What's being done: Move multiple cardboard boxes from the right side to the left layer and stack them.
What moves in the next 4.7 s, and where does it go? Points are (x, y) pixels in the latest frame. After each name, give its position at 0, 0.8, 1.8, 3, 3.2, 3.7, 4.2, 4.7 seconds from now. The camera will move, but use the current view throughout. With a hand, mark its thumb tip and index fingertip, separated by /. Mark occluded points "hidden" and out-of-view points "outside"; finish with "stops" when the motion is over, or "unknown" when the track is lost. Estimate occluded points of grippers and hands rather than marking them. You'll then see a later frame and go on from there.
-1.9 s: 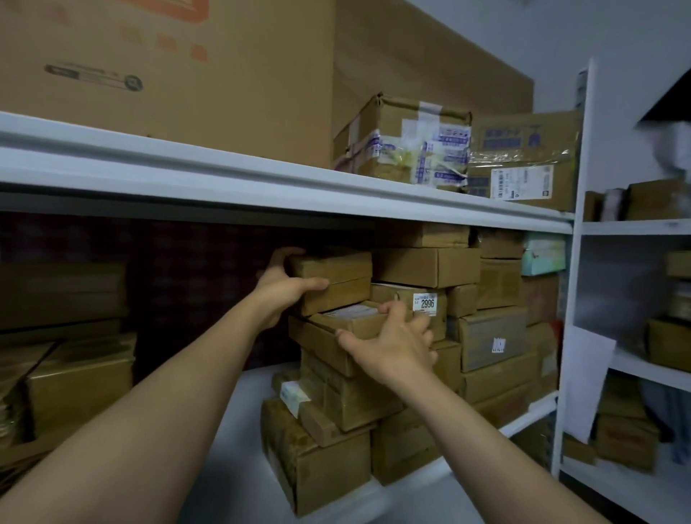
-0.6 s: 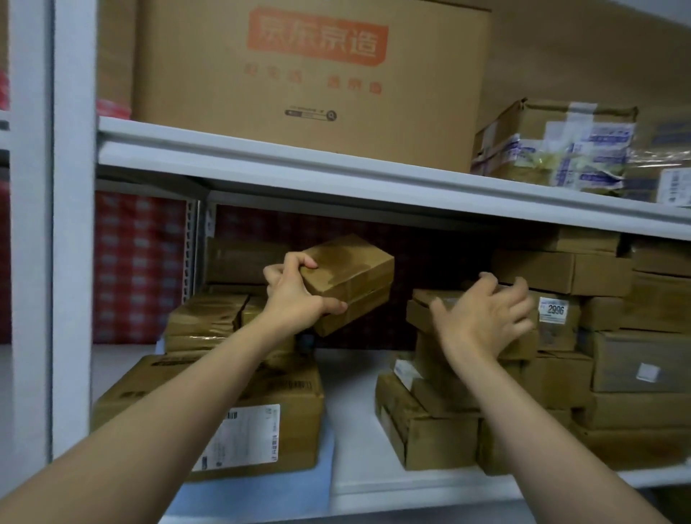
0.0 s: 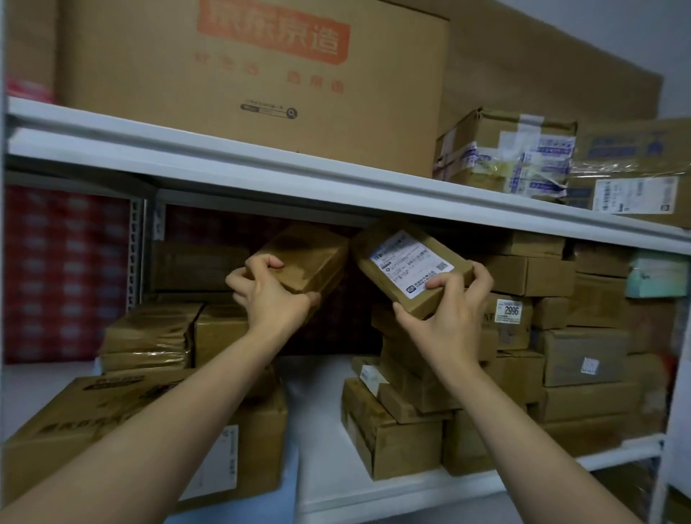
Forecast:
small brown taped box: (308, 259) (122, 232) (156, 208) (208, 213) (209, 213) (214, 206) (204, 213) (204, 213)
thin flat box with white label: (410, 266) (291, 255) (221, 239) (209, 239) (213, 240) (206, 239) stops
flat mailer box with barcode label: (391, 324) (391, 324) (391, 324) (391, 324) (391, 324) (391, 324) (391, 324) (423, 330)
left hand: (315, 290)/(277, 262) (153, 260)/(90, 250) (130, 203)/(119, 200) (179, 191)/(173, 202) (189, 202)/(173, 206) (219, 214)/(181, 201) (366, 278)/(338, 281) (416, 317)/(406, 321)
right hand: (397, 305)/(432, 282) (297, 269)/(330, 270) (256, 238)/(265, 233) (236, 225)/(251, 230) (239, 229)/(256, 235) (264, 243)/(288, 239) (387, 269)/(405, 255) (461, 311)/(470, 310)

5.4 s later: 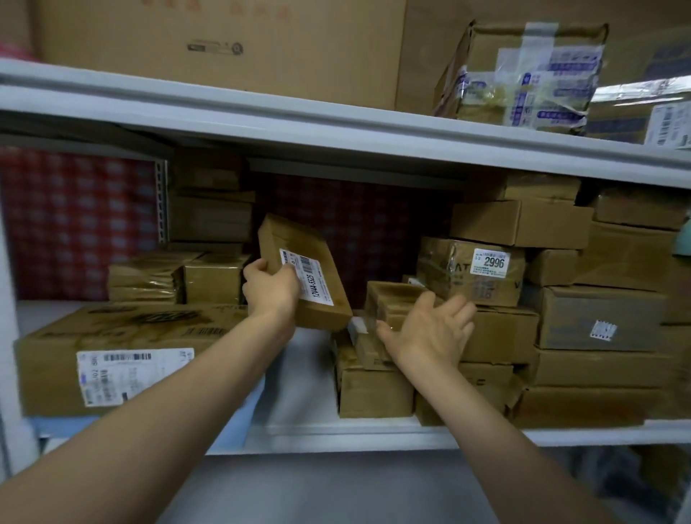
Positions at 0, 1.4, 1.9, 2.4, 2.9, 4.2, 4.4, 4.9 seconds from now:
flat mailer box with barcode label: (304, 273) (261, 266) (254, 253) (246, 272) (176, 294) (118, 318) stops
narrow box with blue-marked label: (391, 311) (289, 360) (289, 360) (289, 360) (289, 360) (289, 360) (297, 348) (294, 283)
slim box with pale label: (367, 344) (368, 333) (338, 242) (260, 237) (171, 255) (127, 282) stops
stained brown box: (373, 386) (373, 386) (373, 386) (373, 386) (373, 386) (373, 386) (366, 354) (385, 298)
left hand: (285, 264)/(261, 259) (223, 260)/(207, 246) (247, 276)/(206, 253) (277, 279)/(268, 265) (80, 239)/(60, 233) (345, 345)/(291, 339) (335, 348)/(288, 337) (332, 315)/(298, 293)
right hand: (377, 317)/(423, 303) (353, 350)/(399, 341) (326, 288)/(374, 270) (309, 242)/(333, 240) (238, 238)/(231, 260) (334, 377)/(383, 361) (334, 376)/(384, 361) (346, 338)/(404, 326)

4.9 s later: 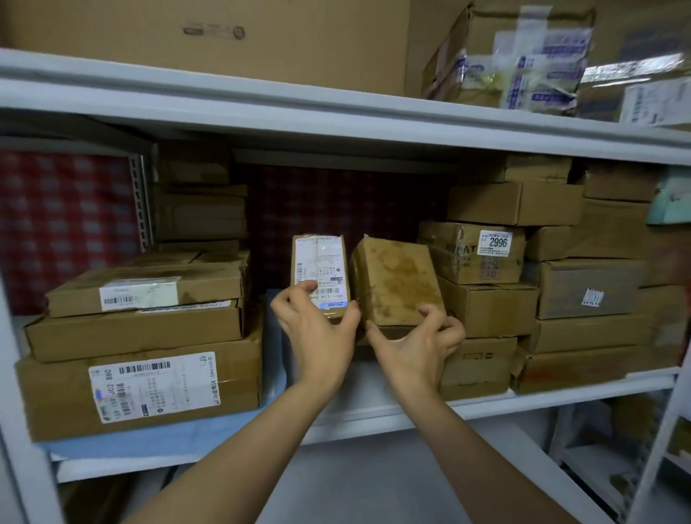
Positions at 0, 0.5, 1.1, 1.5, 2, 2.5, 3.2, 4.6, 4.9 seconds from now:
narrow box with blue-marked label: (321, 276) (280, 196) (142, 216) (136, 236) (145, 238) (133, 238) stops
stained brown box: (396, 283) (366, 221) (224, 209) (217, 232) (233, 236) (226, 237) stops
worn brown box with clear tape: (518, 167) (518, 167) (518, 167) (518, 167) (518, 167) (518, 167) (515, 169) (359, 207) (342, 209)
left hand: (352, 304)/(315, 285) (271, 175)/(241, 178) (92, 165)/(94, 204) (85, 198)/(92, 224) (115, 205)/(102, 232) (288, 189)/(265, 163) (469, 187)/(448, 179) (365, 227)/(359, 194) (331, 256)/(343, 228)
right hand: (366, 325)/(420, 309) (360, 245)/(407, 246) (210, 185)/(267, 193) (215, 215)/(249, 195) (236, 224)/(258, 201) (349, 220)/(371, 203) (508, 166)/(582, 160) (415, 194)/(425, 161) (393, 212)/(397, 199)

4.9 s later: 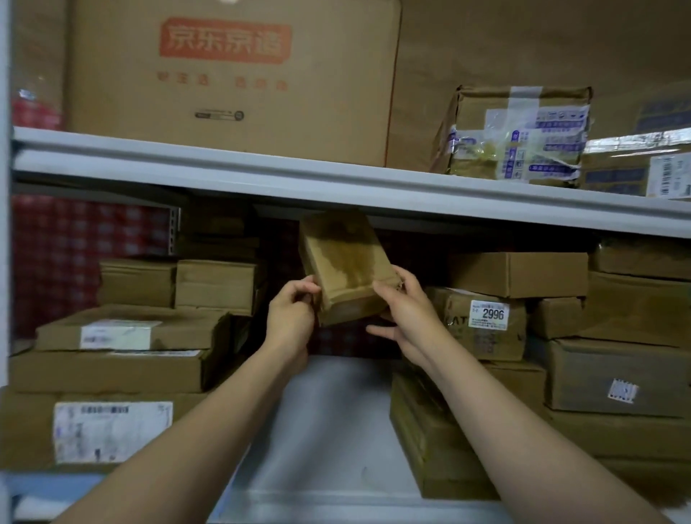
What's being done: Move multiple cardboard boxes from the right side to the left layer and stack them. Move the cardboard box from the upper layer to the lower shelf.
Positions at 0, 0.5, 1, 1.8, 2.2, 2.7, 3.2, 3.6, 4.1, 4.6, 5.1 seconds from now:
worn brown box with clear tape: (345, 267) (298, 267) (202, 290) (164, 286) stops
plain brown mailer box: (518, 273) (518, 273) (518, 273) (518, 273) (518, 273) (493, 274) (485, 268) (481, 273) (472, 271) (437, 281) (356, 396)
box with 2996 sticker: (480, 323) (480, 323) (480, 323) (480, 323) (480, 323) (478, 329) (472, 328) (474, 331) (447, 331) (379, 330) (263, 445)
left hand: (309, 316)/(321, 289) (208, 258)/(192, 211) (57, 281)/(28, 253) (354, 303)/(338, 259) (470, 271)/(452, 308) (472, 290)/(474, 300) (459, 298)/(477, 318) (448, 295)/(469, 319) (435, 294)/(447, 314) (380, 316)/(350, 313) outside/(265, 461)
right hand: (374, 276)/(383, 263) (318, 265)/(313, 263) (168, 275)/(192, 265) (415, 292)/(436, 273) (500, 273)/(567, 245) (489, 270)/(547, 252) (472, 264)/(521, 238) (465, 271)/(517, 247) (462, 269)/(514, 246) (434, 299)/(483, 266) (420, 395)/(425, 389)

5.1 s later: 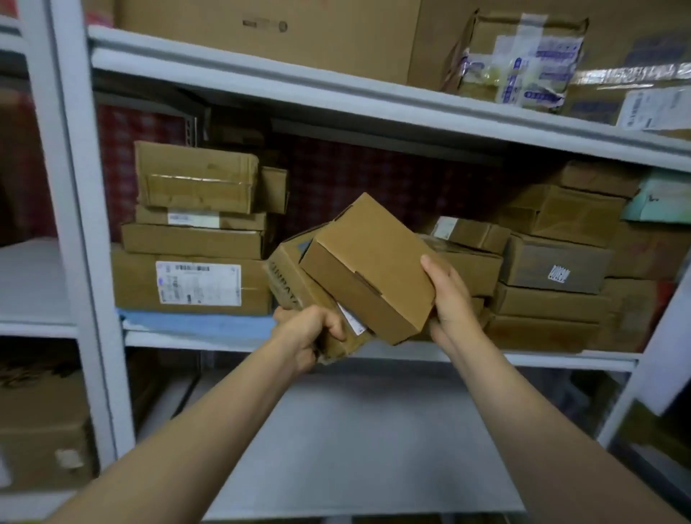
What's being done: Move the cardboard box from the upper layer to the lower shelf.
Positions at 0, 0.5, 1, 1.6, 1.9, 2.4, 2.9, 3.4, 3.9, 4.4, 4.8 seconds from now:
plain brown mailer box: (373, 268) (330, 464) (298, 484) (271, 457) (245, 460) (230, 458) stops
box with 2996 sticker: (308, 297) (239, 476) (207, 503) (208, 466) (190, 463) (179, 461) stops
long box marked CP: (466, 268) (466, 268) (466, 268) (466, 268) (466, 268) (466, 268) (466, 268) (466, 268) (450, 274) (459, 271) (455, 254)
long narrow box with white label: (466, 232) (466, 232) (466, 232) (466, 232) (466, 232) (466, 232) (466, 232) (466, 232) (462, 235) (457, 225) (466, 206)
left hand: (344, 338)/(311, 305) outside/(232, 505) outside (185, 490)/(171, 498) (177, 483)/(148, 493) (164, 478)/(139, 499) (200, 460)/(196, 462) (405, 331)/(405, 341) (446, 245)/(422, 266) (470, 241)/(437, 249) (458, 242)/(406, 238)
right hand: (420, 260)/(422, 262) (373, 401)/(366, 435) (324, 454)/(333, 479) (288, 475)/(290, 470) (264, 486)/(262, 470) (240, 487)/(248, 467) (266, 457)/(264, 454) (438, 328)/(427, 334) (480, 231)/(503, 225) (473, 239)/(479, 237) (471, 231)/(482, 219)

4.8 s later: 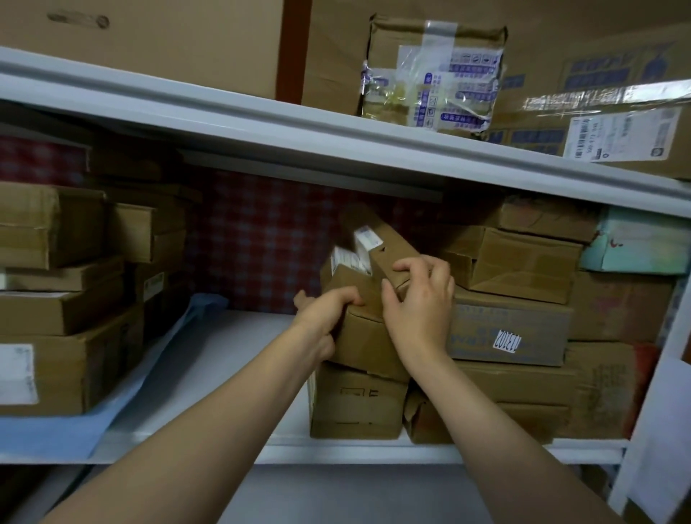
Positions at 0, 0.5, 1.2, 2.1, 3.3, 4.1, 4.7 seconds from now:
long box marked CP: (362, 313) (130, 357) outside outside outside stops
long narrow box with white label: (383, 248) (228, 298) outside outside outside stops
box with yellow tape: (358, 400) (358, 400) (358, 400) (358, 400) (358, 400) (345, 376) (363, 431)
left hand: (366, 298)/(312, 288) (159, 464)/(154, 372) outside outside outside (323, 355)/(319, 355) outside/(273, 455)
right hand: (384, 282)/(397, 267) (214, 403)/(277, 347) outside outside outside (388, 375)/(409, 366) (409, 488)/(389, 475)

